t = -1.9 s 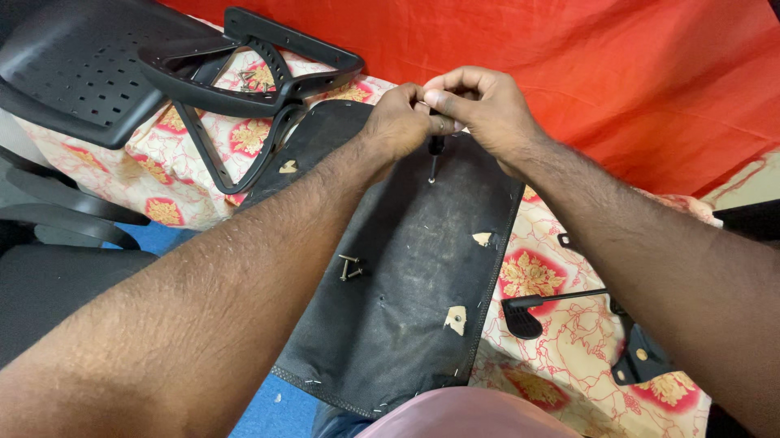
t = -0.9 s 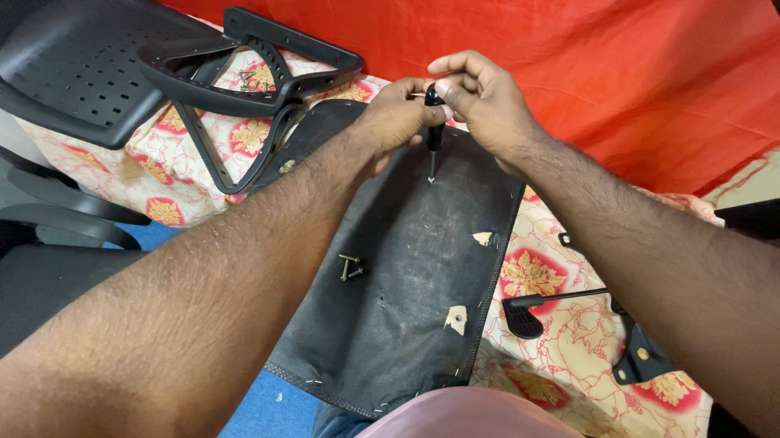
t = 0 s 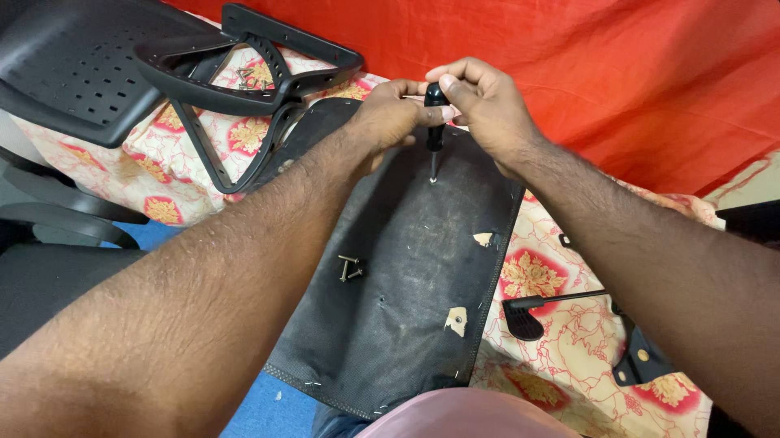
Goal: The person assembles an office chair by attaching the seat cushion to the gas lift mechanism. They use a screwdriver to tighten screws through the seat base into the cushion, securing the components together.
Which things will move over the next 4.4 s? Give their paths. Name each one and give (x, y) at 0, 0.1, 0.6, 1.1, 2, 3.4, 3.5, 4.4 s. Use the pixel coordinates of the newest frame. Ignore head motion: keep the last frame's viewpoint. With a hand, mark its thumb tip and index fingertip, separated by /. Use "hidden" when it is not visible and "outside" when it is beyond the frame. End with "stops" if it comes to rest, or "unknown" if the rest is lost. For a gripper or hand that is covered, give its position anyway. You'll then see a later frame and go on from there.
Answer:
left hand: (449, 114)/(432, 97) (449, 120)/(430, 102) (451, 116)/(439, 96) (454, 120)/(438, 107) (454, 114)/(441, 97) (452, 114)/(438, 108) stops
right hand: (445, 80)/(433, 80) (447, 75)/(428, 83) (440, 85)/(435, 74) (434, 91)/(428, 84) (437, 85)/(431, 75) (430, 81)/(424, 78) (430, 85)/(421, 79) (438, 82)/(431, 69)

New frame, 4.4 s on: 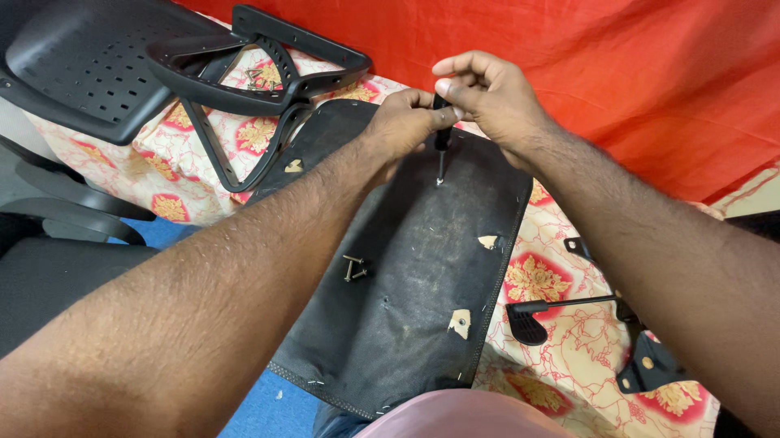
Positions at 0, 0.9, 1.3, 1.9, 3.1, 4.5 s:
left hand: (457, 113)/(442, 115) (456, 105)/(449, 88) (454, 114)/(438, 99) stops
right hand: (444, 85)/(437, 72) (452, 82)/(447, 71) (442, 84)/(439, 79) (458, 70)/(445, 74) (444, 87)/(439, 82) (448, 82)/(450, 78)

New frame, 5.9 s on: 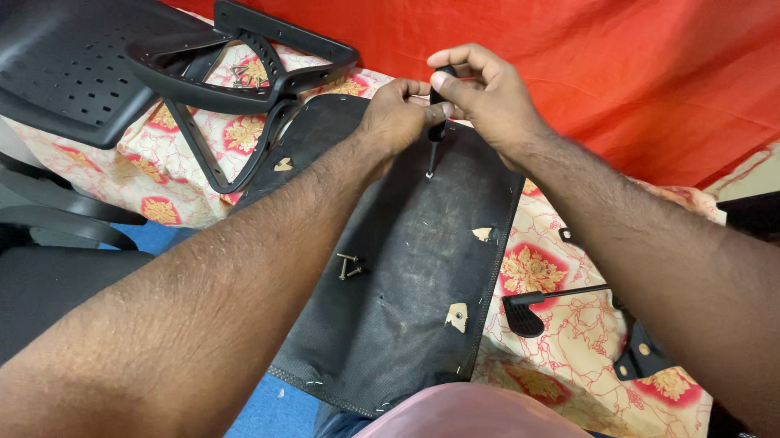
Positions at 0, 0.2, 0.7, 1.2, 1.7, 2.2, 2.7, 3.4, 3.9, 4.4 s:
black-handled screwdriver: (435, 131) (436, 131) (435, 133) (435, 132) (432, 137) (430, 136) (434, 131) (485, 120) (491, 185) (457, 203)
single metal screw: (429, 175) (429, 174) (430, 173) (430, 175) (429, 176) (430, 175) (431, 171) (424, 170) (394, 182) (363, 195)
left hand: (450, 110)/(435, 96) (450, 116)/(434, 113) (456, 120)/(434, 120) (441, 102)/(441, 90) (441, 121)/(426, 106) (442, 117)/(427, 102) (444, 122)/(431, 114) (428, 171)/(418, 160) (437, 158)/(427, 163) (369, 194)/(370, 196)
right hand: (442, 84)/(436, 68) (439, 89)/(431, 66) (436, 85)/(426, 72) (447, 82)/(434, 68) (427, 99)/(432, 83) (428, 97)/(430, 86) (439, 86)/(428, 80) (520, 69)/(513, 82) (505, 178)/(517, 168) (449, 221)/(455, 222)

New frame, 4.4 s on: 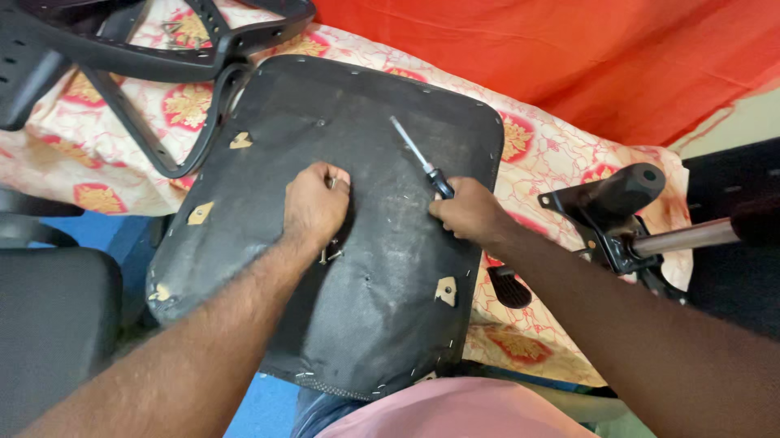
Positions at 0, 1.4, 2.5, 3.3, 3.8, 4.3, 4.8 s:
black-handled screwdriver: (438, 180) (540, 165) (378, 227) (370, 232) stops
bunch of metal screws: (330, 253) (330, 253) (330, 253) (316, 228) (322, 252) (241, 212) (154, 120)
left hand: (340, 181)/(342, 182) (328, 272)/(321, 228) (280, 253)/(286, 230) (273, 231)/(288, 216) (258, 222)/(277, 217) (206, 199)/(211, 196) (112, 77)/(130, 91)
right hand: (431, 208)/(438, 209) (504, 185)/(516, 174) (307, 267)/(334, 227) (310, 246)/(314, 232) (326, 242)/(320, 224) (249, 194)/(233, 180) (164, 97)/(140, 89)

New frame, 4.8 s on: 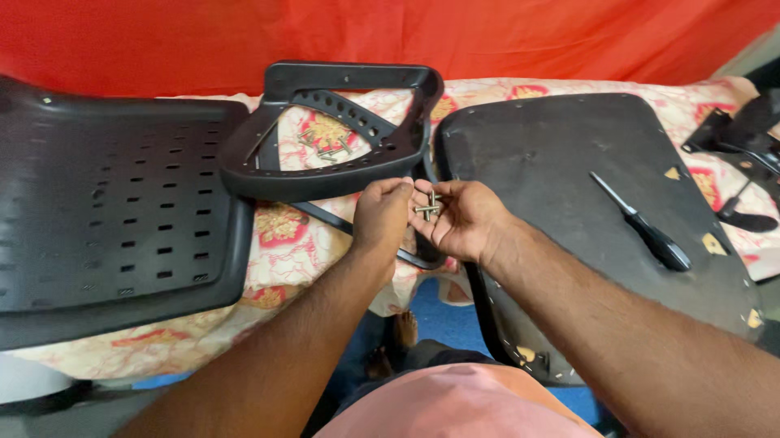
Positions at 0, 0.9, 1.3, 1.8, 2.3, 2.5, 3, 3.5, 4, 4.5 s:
bunch of metal screws: (429, 207) (348, 151) (345, 147) (340, 141) stops
black seat cushion: (591, 217) (591, 217) (591, 217) (591, 217) (583, 215) (574, 213) (557, 212) (548, 211) (558, 215) (545, 220)
left hand: (409, 182)/(419, 188) (317, 110)/(335, 138) (337, 121)/(350, 141) (430, 164)/(432, 170) (498, 240)/(470, 223) (501, 261)/(462, 244) (509, 258)/(489, 266) (506, 252)/(472, 259) (512, 256)/(484, 263) (488, 251)/(462, 259)
right hand: (438, 182)/(420, 183) (363, 113)/(345, 139) (365, 114)/(344, 134) (445, 148)/(428, 149) (588, 239)/(579, 239) (622, 272)/(615, 269) (667, 303)/(672, 292) (674, 304)/(673, 299) (745, 264)/(773, 264) (734, 260)/(709, 273)

